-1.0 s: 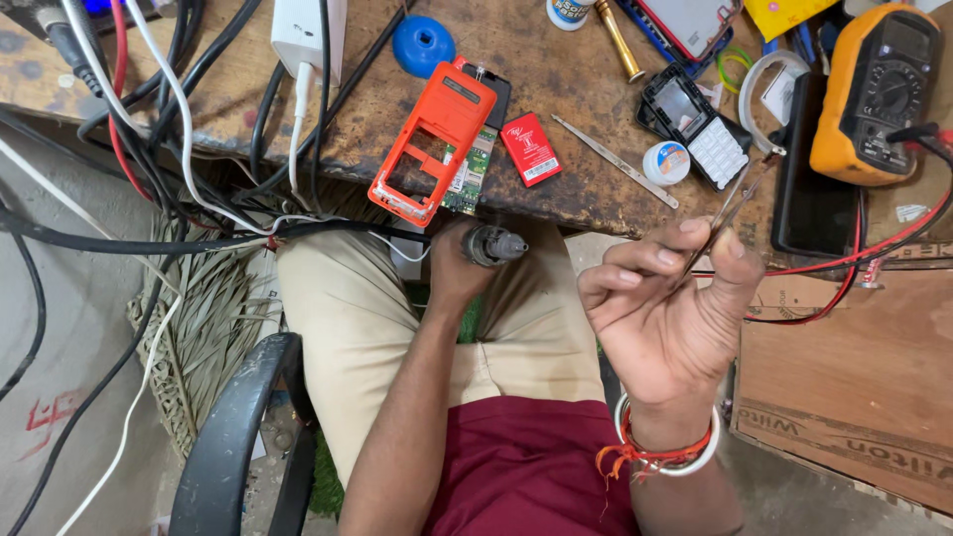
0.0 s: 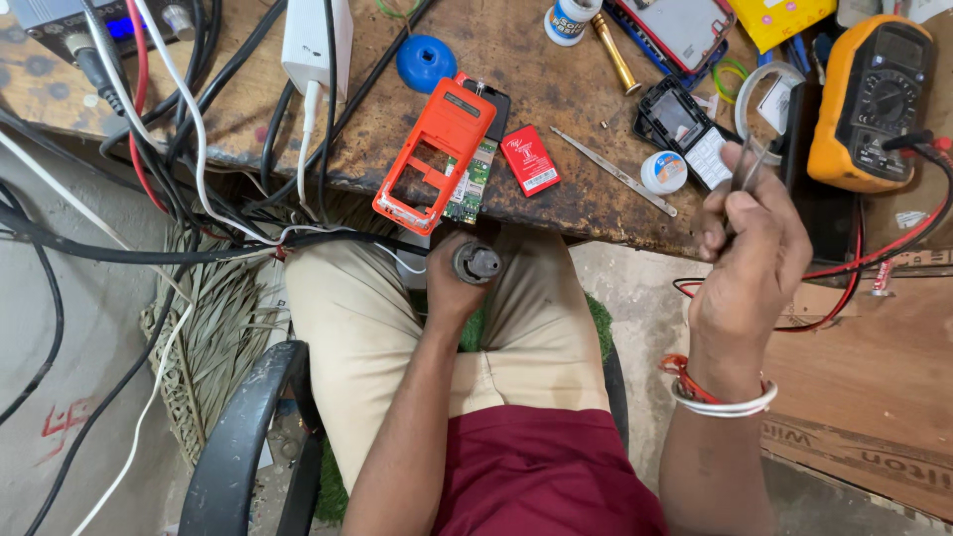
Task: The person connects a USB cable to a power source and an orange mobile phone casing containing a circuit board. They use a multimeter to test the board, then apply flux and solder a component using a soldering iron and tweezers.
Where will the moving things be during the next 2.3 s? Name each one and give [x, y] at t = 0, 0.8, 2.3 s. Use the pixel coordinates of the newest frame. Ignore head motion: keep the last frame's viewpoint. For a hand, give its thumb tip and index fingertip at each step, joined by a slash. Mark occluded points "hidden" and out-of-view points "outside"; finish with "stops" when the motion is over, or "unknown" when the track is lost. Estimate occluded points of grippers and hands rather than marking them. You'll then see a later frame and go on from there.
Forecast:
hot air gun handpiece: [475, 262] [364, 391] [140, 396]
metal tweezers: [743, 179] [774, 304] [729, 250]
left hand: [493, 263]/[478, 257] [415, 358]/[406, 370] [258, 340]/[188, 314]
right hand: [741, 197]/[738, 152] [748, 265]/[752, 274] [708, 223]/[695, 232]

